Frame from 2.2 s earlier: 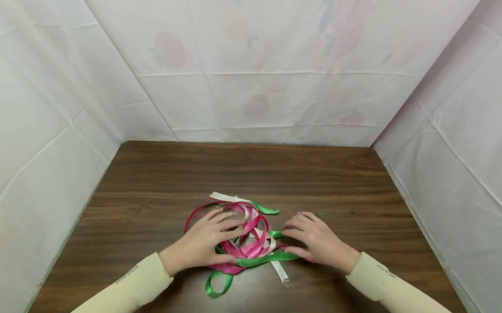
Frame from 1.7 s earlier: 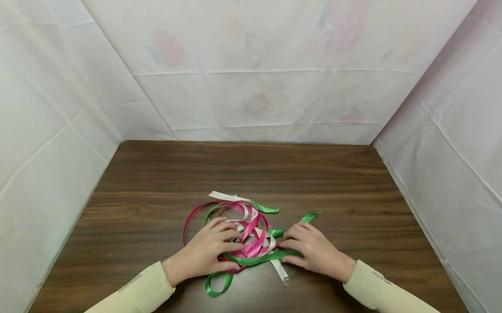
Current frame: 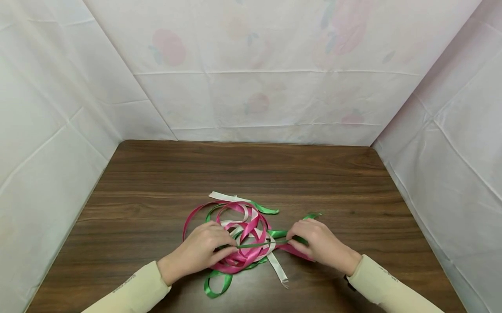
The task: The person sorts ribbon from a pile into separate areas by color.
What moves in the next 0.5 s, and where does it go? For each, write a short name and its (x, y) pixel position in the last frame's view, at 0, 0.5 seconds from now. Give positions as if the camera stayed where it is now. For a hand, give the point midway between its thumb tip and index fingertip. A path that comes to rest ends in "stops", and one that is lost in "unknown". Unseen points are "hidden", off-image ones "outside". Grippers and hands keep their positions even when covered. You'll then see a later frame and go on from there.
green satin ribbon: (256, 245) (255, 231)
left hand: (230, 253) (223, 238)
right hand: (282, 243) (286, 232)

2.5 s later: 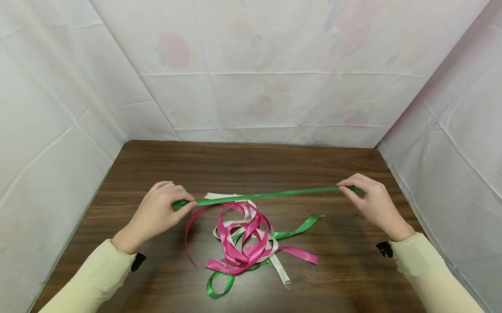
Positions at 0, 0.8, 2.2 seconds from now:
green satin ribbon: (267, 194) (271, 194) (274, 203)
left hand: (186, 207) (190, 208) (194, 217)
right hand: (333, 190) (342, 186) (343, 187)

